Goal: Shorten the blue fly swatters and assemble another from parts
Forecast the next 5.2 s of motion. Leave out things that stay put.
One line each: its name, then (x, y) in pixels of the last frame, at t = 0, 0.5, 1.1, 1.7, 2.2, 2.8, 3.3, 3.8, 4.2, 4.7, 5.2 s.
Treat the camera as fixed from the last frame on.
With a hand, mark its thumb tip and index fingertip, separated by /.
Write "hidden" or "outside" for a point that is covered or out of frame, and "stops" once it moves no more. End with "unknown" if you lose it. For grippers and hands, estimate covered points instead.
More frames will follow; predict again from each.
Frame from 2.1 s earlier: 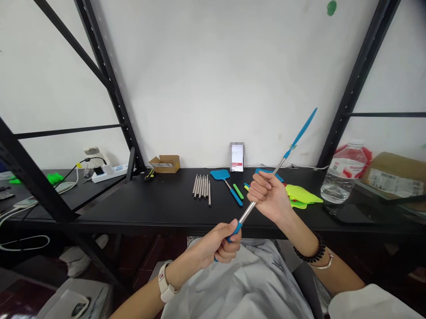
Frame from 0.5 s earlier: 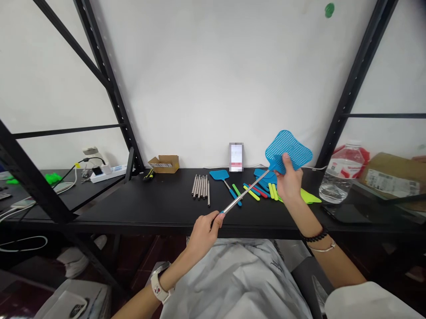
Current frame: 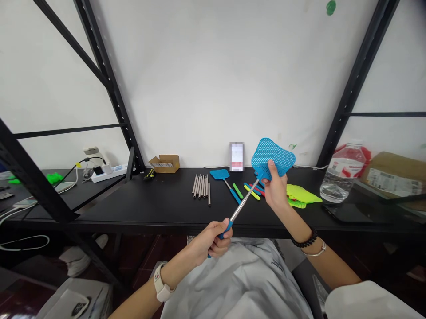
blue telescopic fly swatter: (248, 194) (242, 196) (238, 194) (229, 185) (219, 189) (229, 175) (228, 183) (229, 184) (229, 180) (227, 184) (226, 184)
left hand: (228, 218)/(224, 238) (225, 217)/(222, 237) (225, 214)/(223, 232) (222, 210)/(229, 222) (232, 219)/(233, 227) (235, 224)/(233, 228) (236, 227)/(234, 230) (235, 228)/(234, 232) stops
right hand: (272, 162)/(272, 165) (258, 170)/(259, 175) (247, 174)/(244, 181) (226, 196)/(222, 200) (220, 205)/(218, 205) (236, 191)/(239, 197) (236, 194)/(239, 199) (235, 199)/(237, 191) (237, 192)/(236, 186) (234, 196)/(235, 189) (237, 193)/(237, 190)

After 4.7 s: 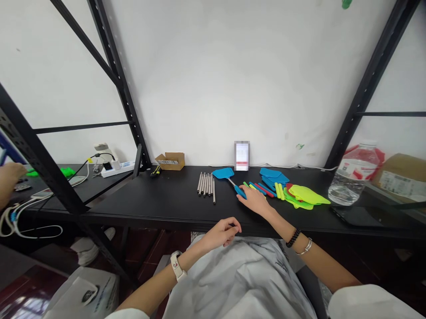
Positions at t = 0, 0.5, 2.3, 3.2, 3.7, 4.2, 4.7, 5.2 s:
blue telescopic fly swatter: (232, 183) (232, 182) (233, 181) (234, 179) (234, 177) (216, 173) (211, 167) (219, 167)
blue telescopic fly swatter: (232, 184) (232, 184) (232, 184) (232, 181) (232, 179) (213, 175) (208, 169) (216, 168)

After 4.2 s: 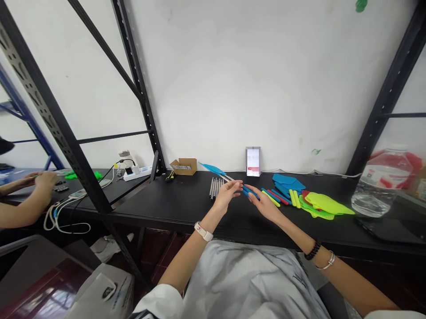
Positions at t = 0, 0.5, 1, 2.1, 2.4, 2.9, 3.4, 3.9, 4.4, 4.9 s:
blue telescopic fly swatter: (228, 178) (224, 172) (231, 172) (245, 173) (248, 173) (251, 174) (252, 174) (251, 174) (261, 175) (263, 176)
blue telescopic fly swatter: (226, 180) (222, 175) (229, 174) (243, 174) (245, 174) (247, 174) (247, 174) (247, 174) (257, 174) (261, 175)
left hand: (240, 182)/(242, 183) (236, 178)/(239, 180) (242, 184)/(245, 186) (249, 192)/(252, 191) (251, 196)/(252, 193) (253, 200)/(252, 197) (253, 202)/(250, 201) (253, 201)/(249, 202) (255, 202)/(247, 206) (256, 204)/(248, 207)
right hand: (250, 193)/(245, 185) (250, 194)/(243, 184) (244, 201)/(239, 200) (246, 206)/(248, 208) (247, 208)/(249, 209) (248, 212)/(250, 211) (247, 212)/(250, 212) (248, 211)/(251, 210) (266, 178)/(261, 176) (266, 178)/(263, 179)

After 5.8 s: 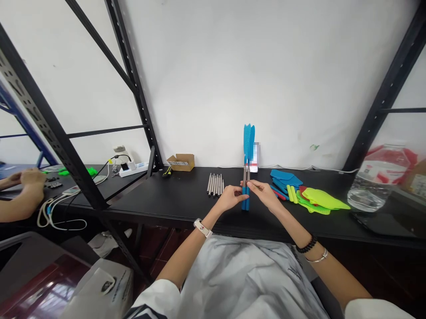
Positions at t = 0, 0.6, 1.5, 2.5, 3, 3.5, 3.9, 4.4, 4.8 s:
blue telescopic fly swatter: (248, 169) (248, 170) (250, 171) (253, 172) (253, 172) (256, 172) (258, 171) (256, 171) (253, 171)
left hand: (249, 196)/(245, 200) (251, 197)/(246, 201) (251, 197)/(249, 201) (253, 190)/(255, 191) (253, 191)/(254, 193) (259, 191)/(258, 195) (255, 191)/(255, 193) (255, 194)/(255, 193) (253, 194)/(254, 194)
right hand: (249, 184)/(241, 183) (245, 182)/(240, 174) (247, 147)/(248, 123) (250, 149)/(251, 126) (249, 150)/(250, 128) (259, 147)/(250, 123) (256, 149)/(260, 125) (253, 149)/(258, 129) (249, 151)/(252, 130)

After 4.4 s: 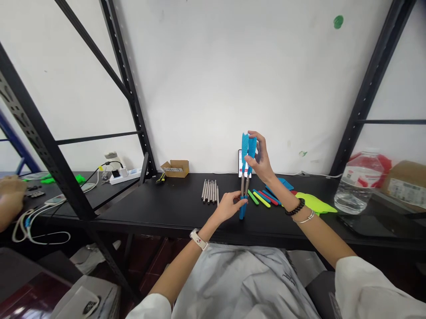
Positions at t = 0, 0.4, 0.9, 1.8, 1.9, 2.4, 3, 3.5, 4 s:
right hand: (245, 157)/(249, 138) (242, 158)/(244, 139) (243, 159)/(245, 137) (247, 162)/(250, 140) (247, 162)/(249, 141) (242, 161)/(244, 141) (248, 139)/(235, 137) (252, 137)/(238, 142) (255, 147)/(246, 136)

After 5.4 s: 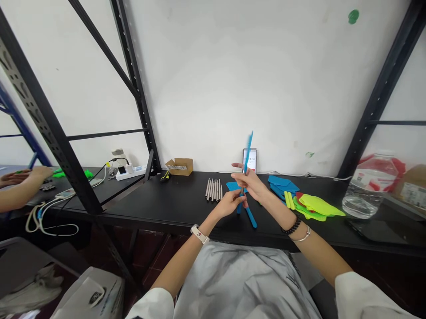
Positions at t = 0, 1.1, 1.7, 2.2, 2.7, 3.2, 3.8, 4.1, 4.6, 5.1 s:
blue telescopic fly swatter: (245, 173) (242, 177) (235, 175) (241, 178) (240, 176) (230, 184) (227, 178) (206, 171) (214, 162) (214, 179)
blue telescopic fly swatter: (244, 202) (244, 202) (244, 202) (244, 202) (244, 202) (244, 202) (239, 193) (238, 183) (225, 189) (248, 180)
left hand: (247, 196)/(246, 202) (248, 198)/(246, 203) (242, 193)/(243, 199) (245, 195)/(245, 201) (245, 194)/(245, 199) (238, 191)/(242, 197) (232, 187)/(232, 192) (220, 176)/(217, 183) (227, 176)/(226, 182) (223, 182)/(226, 183)
right hand: (232, 175)/(235, 168) (231, 177)/(242, 179) (240, 166)/(241, 155) (228, 143)/(240, 148) (228, 142)/(236, 146) (244, 179)/(246, 179) (246, 204)/(247, 202) (248, 201)/(249, 198) (237, 210)/(235, 209) (248, 195)/(247, 197)

